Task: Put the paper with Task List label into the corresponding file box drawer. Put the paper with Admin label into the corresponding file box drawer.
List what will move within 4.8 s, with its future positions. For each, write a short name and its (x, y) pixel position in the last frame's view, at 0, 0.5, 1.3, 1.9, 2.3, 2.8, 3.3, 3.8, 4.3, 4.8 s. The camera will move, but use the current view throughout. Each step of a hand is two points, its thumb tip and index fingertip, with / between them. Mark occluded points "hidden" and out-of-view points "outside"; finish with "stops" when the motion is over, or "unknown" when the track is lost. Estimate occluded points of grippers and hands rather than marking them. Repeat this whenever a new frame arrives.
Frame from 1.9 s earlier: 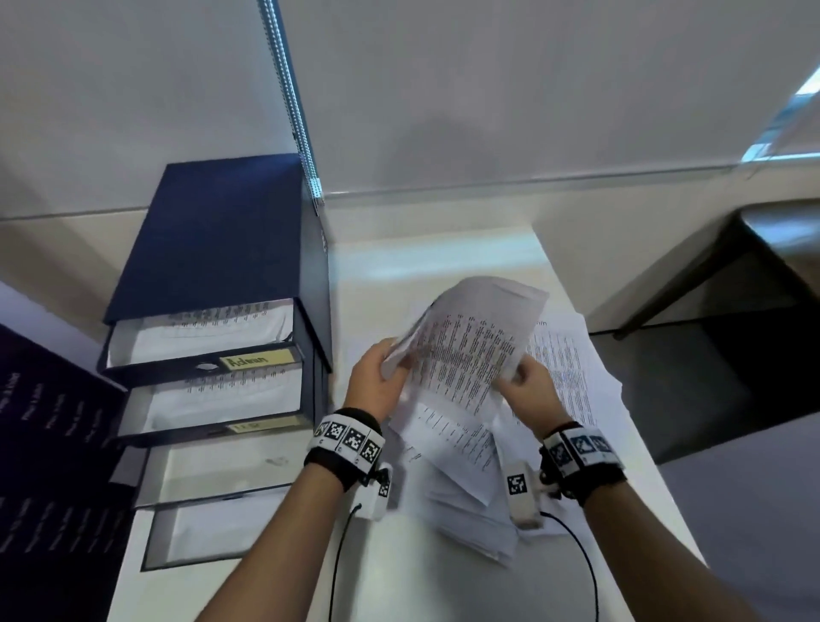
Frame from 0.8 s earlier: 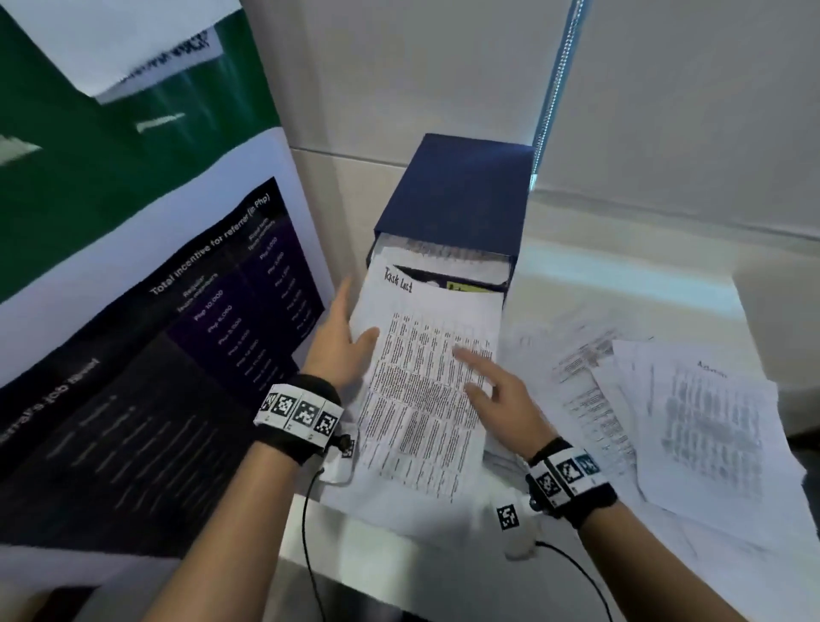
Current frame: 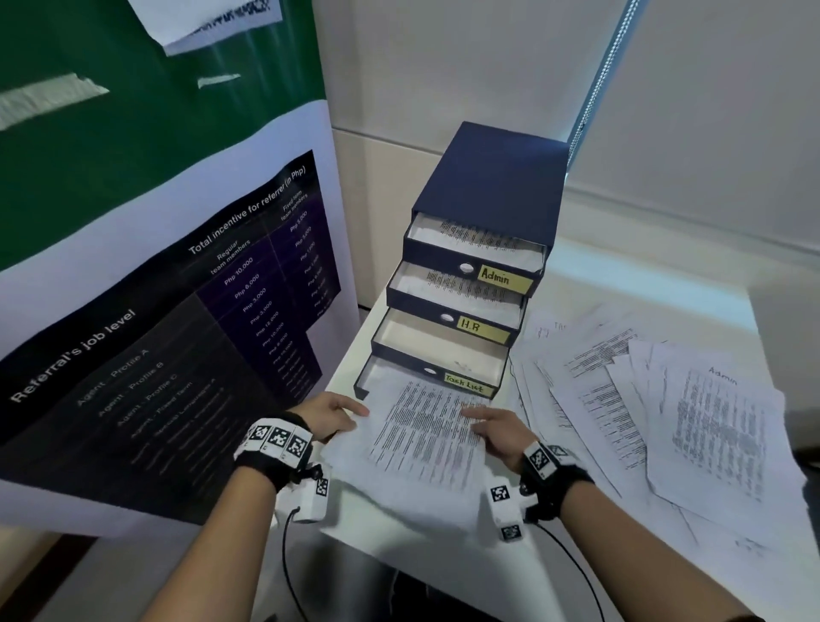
printed paper labeled Task List: (420, 436) (406, 402) (438, 352) (425, 349) stops
printed paper labeled Admin: (717, 439) (717, 439) (717, 439) (665, 440) (622, 444) (604, 475) (601, 483) (601, 481) (657, 377) (621, 344)
left hand: (350, 425)/(364, 419) (365, 349)/(384, 345) (416, 347)/(399, 351) (608, 401)/(605, 392) (612, 397)/(584, 380) (612, 416)/(595, 401) (585, 398)/(568, 395) (603, 417)/(580, 403) (652, 337)/(650, 329) (574, 312)/(584, 323)
right hand: (474, 428)/(458, 414) (467, 392)/(450, 377) (491, 367)/(482, 362) (631, 446)/(642, 429) (687, 449)/(708, 446) (681, 468)/(684, 471) (690, 482)/(686, 486) (662, 481)/(684, 474) (723, 391)/(728, 373) (667, 358)/(670, 358)

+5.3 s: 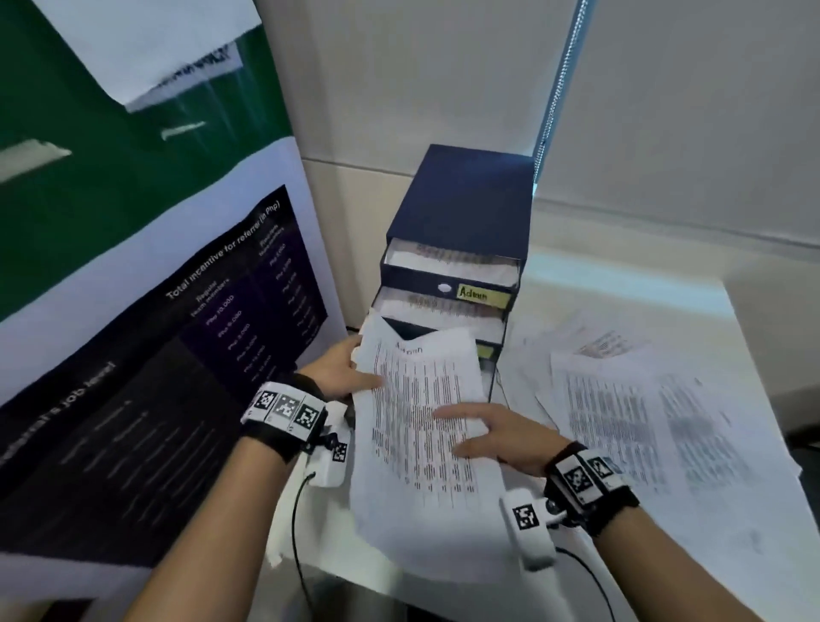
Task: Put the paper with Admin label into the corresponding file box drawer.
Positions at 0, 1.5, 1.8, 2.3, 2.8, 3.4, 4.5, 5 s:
printed paper labeled Admin: (425, 436) (448, 370) (435, 363) stops
printed paper labeled Admin: (702, 430) (702, 430) (702, 430) (702, 430) (702, 430) (682, 425) (636, 382) (692, 339)
printed paper labeled IT: (612, 430) (612, 430) (613, 423) (616, 423) (608, 427) (599, 471) (608, 441) (593, 441)
left hand: (381, 383)/(378, 350) (441, 360)/(440, 357) (556, 401)/(555, 399) (563, 417)/(552, 414) (564, 403)/(549, 413) (551, 423)/(518, 417) (557, 411)/(552, 406) (603, 354)/(566, 328)
right hand: (453, 449)/(434, 414) (585, 407)/(580, 404) (630, 448)/(678, 438) (621, 449)/(652, 415) (623, 451)/(629, 453) (667, 474)/(678, 461) (672, 434)/(681, 441) (750, 371)/(747, 376)

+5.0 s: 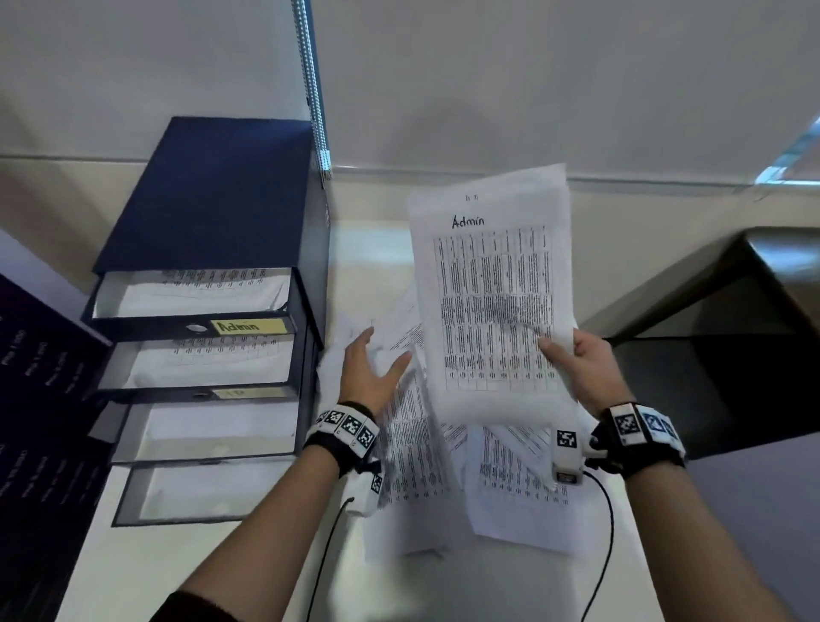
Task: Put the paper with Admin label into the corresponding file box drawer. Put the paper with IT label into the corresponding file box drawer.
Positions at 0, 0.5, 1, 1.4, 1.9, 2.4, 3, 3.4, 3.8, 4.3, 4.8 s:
printed paper labeled Admin: (495, 312) (452, 375) (425, 419) (371, 358) (192, 406) (165, 332) (199, 289) stops
printed paper labeled IT: (414, 455) (414, 455) hidden hidden hidden hidden hidden hidden hidden (398, 439) (417, 519)
printed paper labeled HR: (487, 195) (445, 255) (401, 443) (401, 443) (401, 443) (401, 443) (401, 443) (410, 426) (408, 420) (479, 406) (409, 384)
left hand: (408, 355)/(373, 330) (415, 371)/(401, 358) (354, 366)/(357, 380) (314, 330)/(323, 347) (59, 371)/(64, 357) (46, 338)/(56, 320) (200, 307)/(211, 317) (381, 379)/(388, 373) (365, 397)/(345, 379) (370, 395)/(357, 383) (349, 359)/(319, 319)
right hand: (541, 341)/(538, 347) (496, 407)/(496, 388) (475, 397)/(494, 423) (404, 379)/(444, 323) (241, 370)/(236, 340) (221, 300)/(215, 305) (299, 273)/(288, 275) (436, 432)/(478, 411) (445, 430)/(461, 433) (515, 420)/(516, 420) (454, 376)/(458, 337)

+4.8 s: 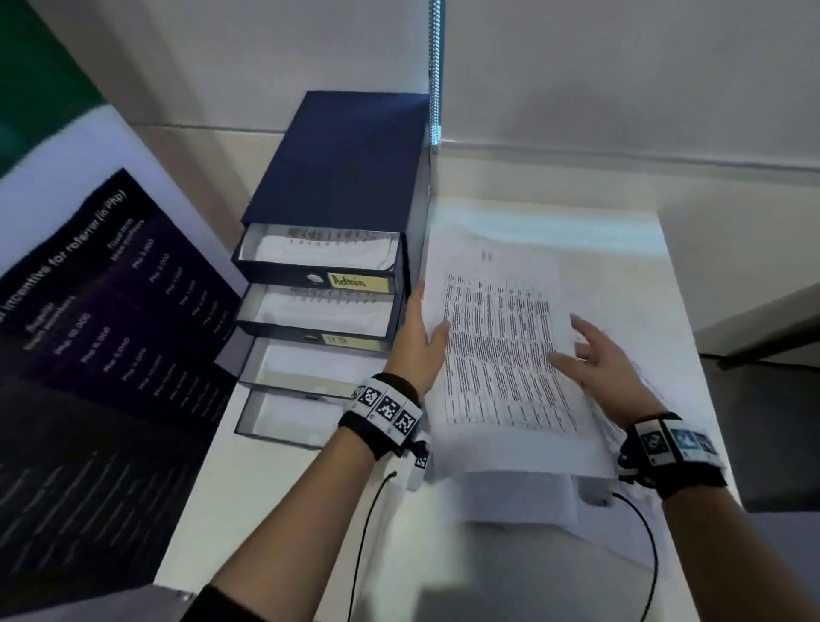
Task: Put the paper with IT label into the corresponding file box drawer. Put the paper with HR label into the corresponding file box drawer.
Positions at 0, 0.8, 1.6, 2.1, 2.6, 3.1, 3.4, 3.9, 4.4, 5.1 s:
printed paper labeled IT: (502, 498) (502, 498) (502, 498) (488, 414) (494, 329) (278, 395) (217, 495) (280, 463) (302, 425) (310, 420)
printed paper labeled HR: (502, 355) (293, 362) (303, 308) (320, 309) stops
printed papers labeled H.R: (615, 386) (615, 386) (615, 386) (615, 386) (615, 386) (615, 386) (615, 386) (615, 386) (615, 386) (597, 385)
left hand: (445, 323)/(421, 282) (211, 374)/(225, 357) (368, 311)/(366, 323) (461, 390)/(437, 361) (454, 332)/(442, 351) (226, 377)/(235, 344) (150, 455)/(173, 426) (246, 443)/(252, 436) (304, 440)/(309, 450) (479, 408)/(481, 399)
right hand: (549, 355)/(557, 317) (341, 343)/(347, 331) (498, 371)/(515, 372) (519, 398)/(534, 409) (546, 331)/(529, 325) (360, 366)/(379, 304) (280, 482)/(270, 461) (321, 499)/(322, 492) (347, 432)/(346, 425) (555, 419)/(556, 399)

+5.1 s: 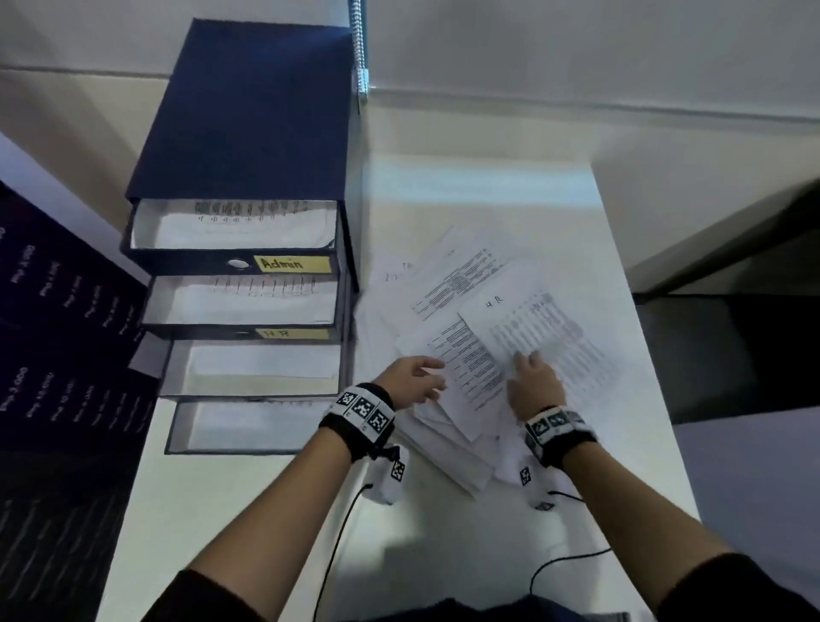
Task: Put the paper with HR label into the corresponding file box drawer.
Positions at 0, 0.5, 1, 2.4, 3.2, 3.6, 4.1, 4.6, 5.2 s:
printed papers labeled H.R: (548, 340) (508, 367) (450, 329) (455, 394) (429, 377) (491, 250) (482, 294) (304, 393) (234, 354)
left hand: (442, 383)/(442, 372) (466, 350)/(422, 332) (409, 305)/(439, 324) (420, 387)/(404, 382) (393, 369)/(377, 333) (442, 252)/(427, 243) (452, 297)/(438, 308) (246, 379)/(219, 316) (127, 386)/(122, 357)
right hand: (514, 380)/(513, 360) (521, 372)/(559, 339) (483, 323)/(499, 319) (501, 402)/(531, 387) (476, 371)/(474, 364) (559, 284)/(560, 272) (530, 327)/(530, 316) (350, 353)/(339, 300) (282, 346)/(290, 323)

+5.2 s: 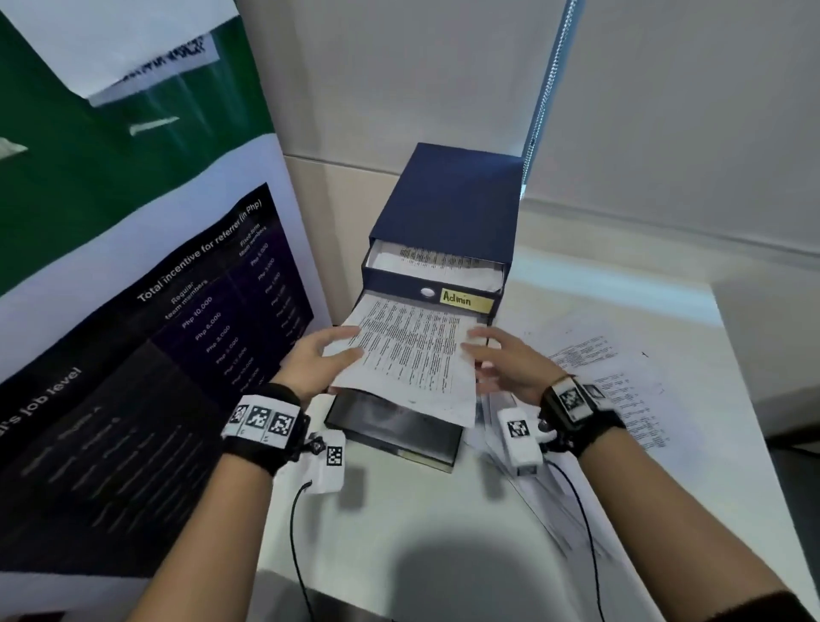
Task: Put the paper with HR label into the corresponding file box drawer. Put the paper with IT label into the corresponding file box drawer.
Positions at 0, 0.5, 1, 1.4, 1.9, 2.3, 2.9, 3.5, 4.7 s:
printed papers labeled H.R: (413, 353) (429, 321) (421, 322) stops
printed papers labeled IT: (628, 408) (628, 408) (599, 416) (618, 403) (619, 407) (619, 395) (604, 417) (618, 434) (634, 432)
printed paper labeled IT: (582, 353) (582, 353) (582, 353) (582, 353) (582, 353) (567, 345) (558, 352) (576, 355) (559, 375)
left hand: (360, 348)/(359, 329) (428, 318)/(421, 325) (572, 351)/(572, 353) (574, 401)/(562, 388) (584, 418)/(558, 415) (537, 376)/(531, 356) (530, 409)/(533, 396) (528, 358)/(526, 350) (526, 387)/(518, 372)
right hand: (465, 348)/(466, 337) (457, 336)/(455, 324) (629, 441)/(676, 450) (629, 446)/(662, 415) (627, 447)/(675, 444) (634, 429)/(673, 426) (624, 440)/(663, 438) (653, 460)/(661, 456) (659, 448)/(668, 454)

